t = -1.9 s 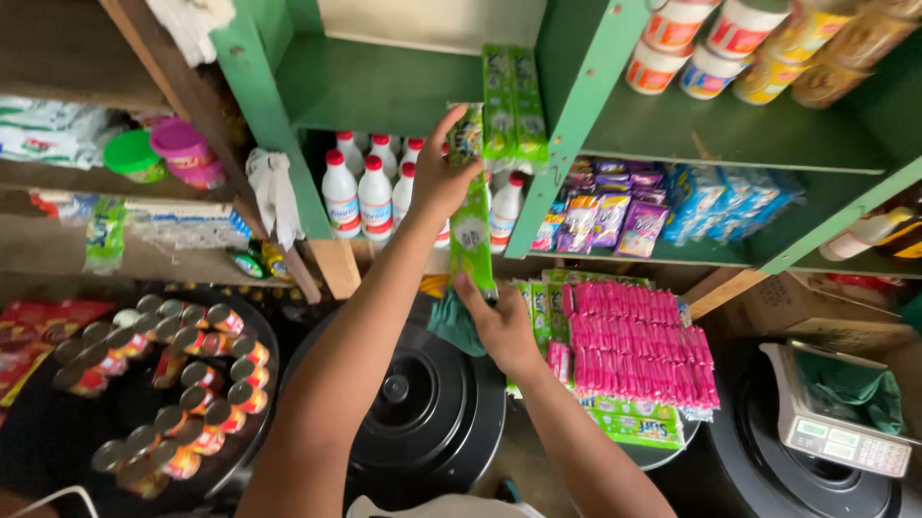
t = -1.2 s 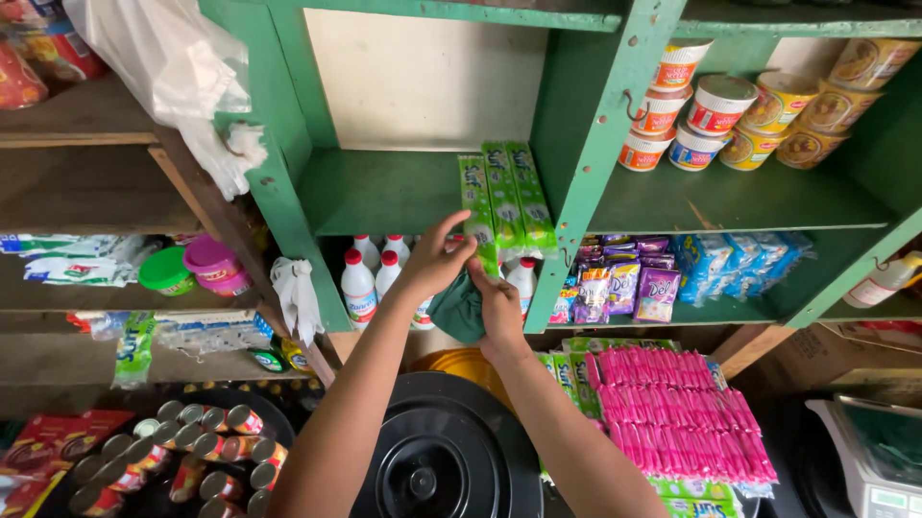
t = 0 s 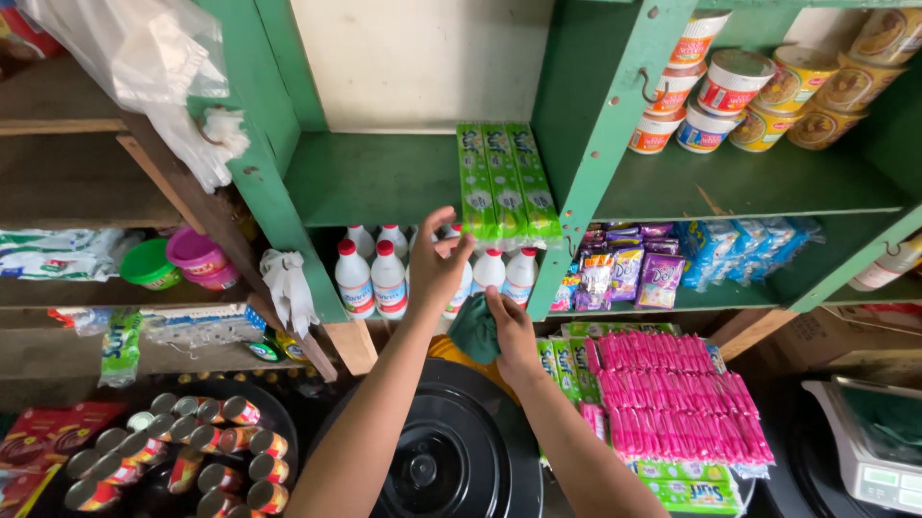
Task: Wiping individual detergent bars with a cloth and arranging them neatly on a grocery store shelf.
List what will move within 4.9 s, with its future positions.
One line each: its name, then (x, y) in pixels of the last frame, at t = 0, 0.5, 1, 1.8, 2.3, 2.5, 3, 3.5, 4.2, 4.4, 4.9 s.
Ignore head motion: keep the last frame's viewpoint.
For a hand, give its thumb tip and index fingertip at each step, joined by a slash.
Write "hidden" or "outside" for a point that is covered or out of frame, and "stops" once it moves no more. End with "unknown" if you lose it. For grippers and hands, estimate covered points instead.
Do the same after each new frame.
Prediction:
dark green cloth: (475, 329) (594, 461) outside outside (682, 482) (606, 447) (469, 464) (488, 374) (476, 410) (463, 439) (446, 480)
green Surf detergent bar: (686, 495) (686, 495) (686, 495) (680, 498) (655, 497) (566, 481) (476, 442) (462, 454) (471, 430) (464, 442) (461, 431)
left hand: (471, 236)/(449, 209) (472, 310)/(455, 287) (589, 509)/(588, 490) (618, 507)/(605, 507) (605, 471)/(635, 481) (558, 437)/(582, 428) (466, 401)/(479, 372) (445, 405)/(467, 389) (448, 390)/(483, 368) (437, 389)/(477, 364) (432, 391)/(470, 366)
right hand: (492, 290)/(479, 295) (614, 427)/(600, 437) (701, 517)/outside (752, 501)/(749, 504) (687, 448)/(668, 447) (606, 414)/(589, 415) (451, 479)/(452, 452) (467, 378)/(465, 369) (462, 443)/(446, 436) (444, 476)/(431, 465) outside/(409, 510)

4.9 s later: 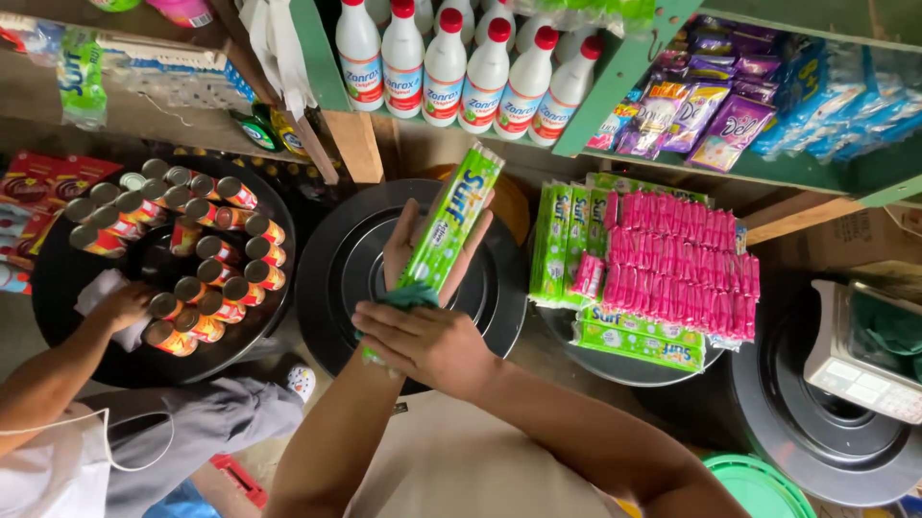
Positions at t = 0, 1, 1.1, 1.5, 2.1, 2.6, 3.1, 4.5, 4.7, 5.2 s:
dark green cloth: (408, 299) (547, 218) (541, 221) (505, 233) (483, 199) (461, 231) (480, 231) (461, 298) (486, 296) (498, 351)
green Surf detergent bar: (436, 252) (442, 280) (449, 280) (423, 263) (435, 271) (441, 256) (440, 278) (426, 258) (434, 255) (445, 231)
left hand: (411, 201)/(463, 181) (442, 232)/(461, 211) (434, 228)/(468, 211) (427, 219)/(456, 224) (428, 221)/(462, 219) (424, 215)/(473, 207) (410, 225)/(476, 221) (397, 238)/(400, 235) (401, 232)/(412, 221) (419, 206)/(415, 167)
right hand: (378, 337)/(362, 320) (579, 189)/(557, 174) (575, 193)/(551, 178) (543, 201)/(515, 195) (447, 213)/(444, 198) (439, 268)/(423, 253) (444, 249)/(437, 229) (439, 288)/(461, 300) (468, 286)/(474, 294) (495, 309)/(483, 328)

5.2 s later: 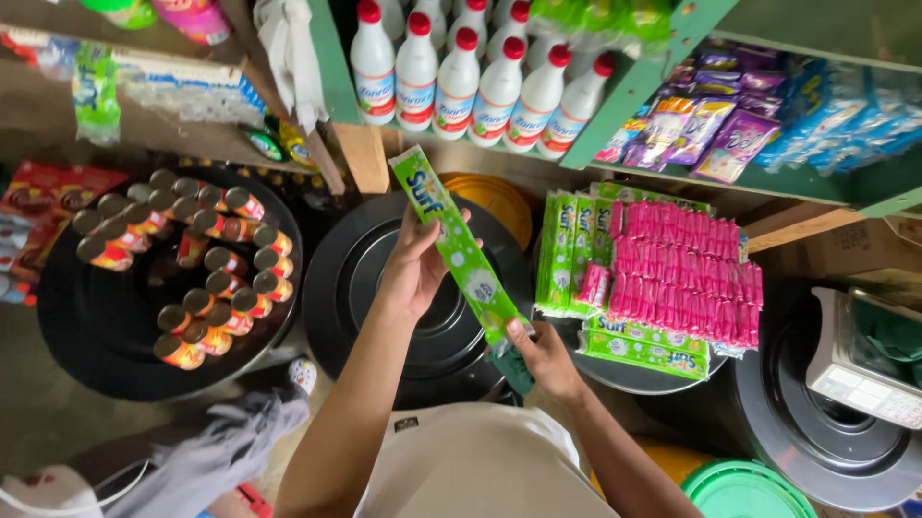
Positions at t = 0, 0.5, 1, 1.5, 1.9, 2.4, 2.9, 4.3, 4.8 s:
dark green cloth: (511, 366) (498, 311) (472, 224) (475, 101) (476, 81) (477, 79) (486, 115) (656, 387) (687, 387)
green Surf detergent bar: (461, 248) (496, 155) (506, 56) outside outside outside outside hidden hidden
left hand: (436, 223)/(430, 186) (484, 133)/(467, 66) (490, 36)/outside outside outside outside outside (572, 343)/(573, 336) (605, 348)/(587, 331)
right hand: (508, 324)/(495, 343) (500, 266)/(481, 286) (493, 156)/(465, 176) (516, 26)/(488, 47) (518, 3)/(501, 15) (517, 4)/(500, 10) (513, 63)/(495, 75) (669, 359)/(665, 365) (696, 357)/(706, 352)

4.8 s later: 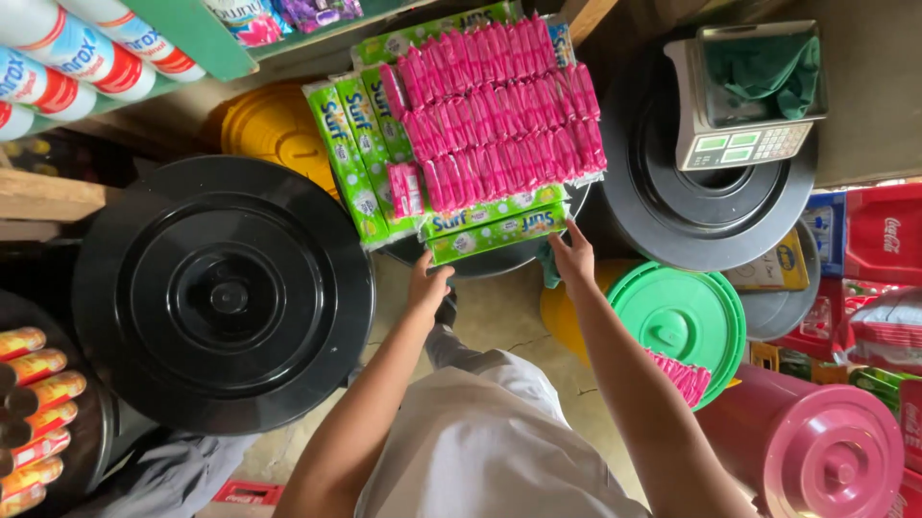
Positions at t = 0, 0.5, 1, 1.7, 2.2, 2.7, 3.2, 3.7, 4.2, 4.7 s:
dark green cloth: (550, 266) (542, 269) (458, 285) (382, 329) (393, 321) (388, 359) (337, 425) (289, 456) (241, 495) (140, 404)
green Surf detergent bar: (497, 235) (487, 245) (377, 319) (288, 396) (300, 376) (270, 312) (245, 324) (195, 366) (167, 373) (80, 426)
left hand: (451, 268)/(433, 250) (421, 263)/(415, 269) (356, 271)/(410, 254) (267, 384)/(300, 315) (282, 357)/(319, 290) (247, 278)/(267, 223) (235, 281)/(236, 253) (176, 329)/(196, 292) (114, 343)/(132, 302) (22, 397)/(83, 300)
right hand: (550, 232)/(564, 216) (552, 239)/(548, 232) (454, 242)/(440, 234) (344, 288)/(351, 294) (349, 280)/(353, 282) (326, 320)/(342, 332) (277, 389)/(282, 407) (230, 420)/(242, 442) (173, 464)/(187, 483) (150, 457)/(87, 463)

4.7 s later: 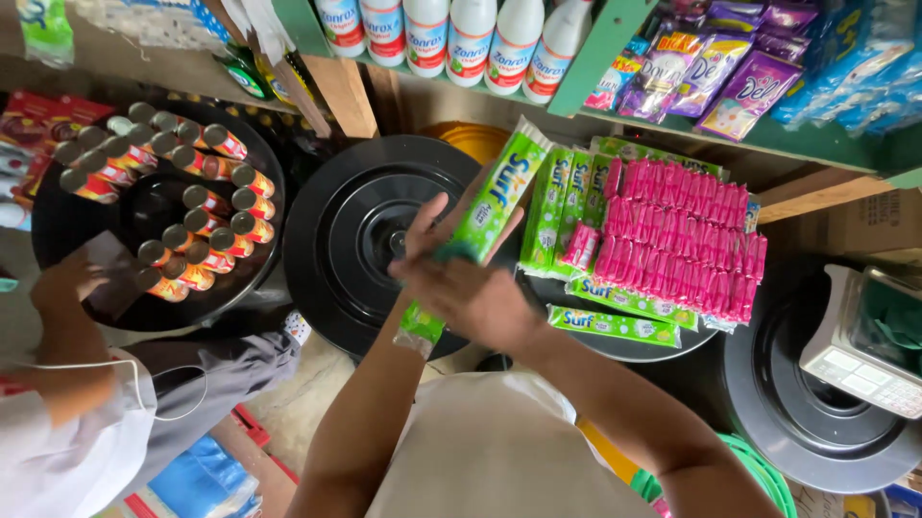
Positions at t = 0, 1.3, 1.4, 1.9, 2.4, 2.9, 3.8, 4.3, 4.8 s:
dark green cloth: (455, 253) (416, 166) (436, 126) (406, 176) (383, 222) (508, 113) (427, 226) (362, 223) (337, 245)
green Surf detergent bar: (473, 235) (383, 226) (377, 246) (380, 203) (389, 218) (392, 238) (366, 224) (376, 211) (372, 212)
left hand: (430, 202)/(490, 171) (309, 172)/(398, 158) (316, 174)/(408, 157) (309, 143)/(399, 129) (310, 157)/(417, 140) (369, 181)/(420, 154) (347, 185)/(369, 140) (337, 170)/(392, 137) (313, 167)/(390, 145)
right hand: (429, 293)/(402, 269) (369, 192)/(364, 170) (390, 138)/(389, 117) (356, 199)/(358, 184) (350, 261)/(346, 241) (538, 82)/(519, 67) (448, 188)/(427, 185) (334, 258)/(329, 243) (310, 285)/(298, 266)

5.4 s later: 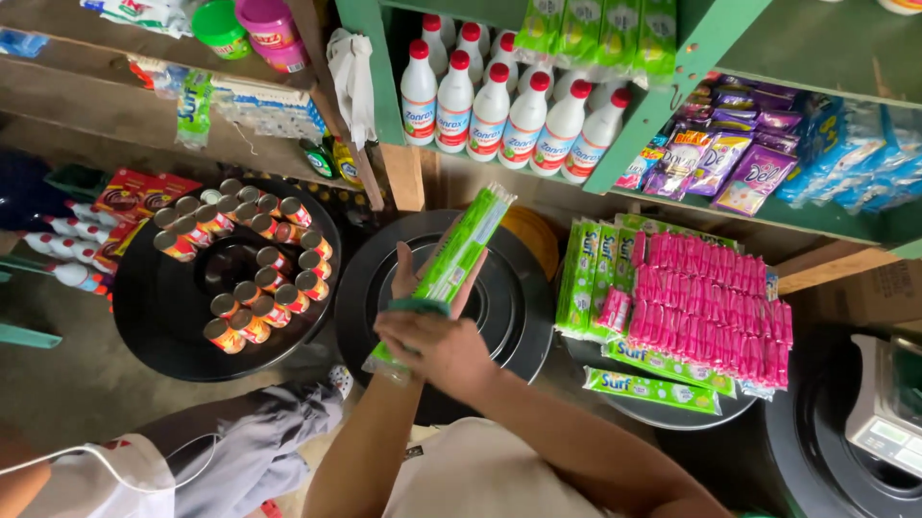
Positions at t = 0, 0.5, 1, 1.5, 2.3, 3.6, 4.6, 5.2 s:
dark green cloth: (418, 308) (521, 211) (498, 374) (596, 246) (624, 153) (615, 113) (508, 233) (597, 205)
green Surf detergent bar: (540, 24) (540, 24) (540, 24) (540, 24) (540, 24) (540, 24) outside (666, 5)
green Surf detergent bar: (441, 281) (438, 307) (471, 254) (661, 90) (681, 8) outside outside outside
left hand: (395, 237)/(462, 229) (426, 303)/(470, 242) (479, 247)/(461, 167) (683, 88)/outside (663, 62)/(668, 29) outside (550, 42)/(547, 23) (645, 98)/(608, 2)
right hand: (388, 338)/(384, 322) (524, 190)/(517, 189) (476, 388)/(468, 367) (631, 190)/(616, 184) (666, 97)/(634, 98) (656, 57)/(623, 94) (514, 187)/(495, 198) (634, 156)/(601, 159)

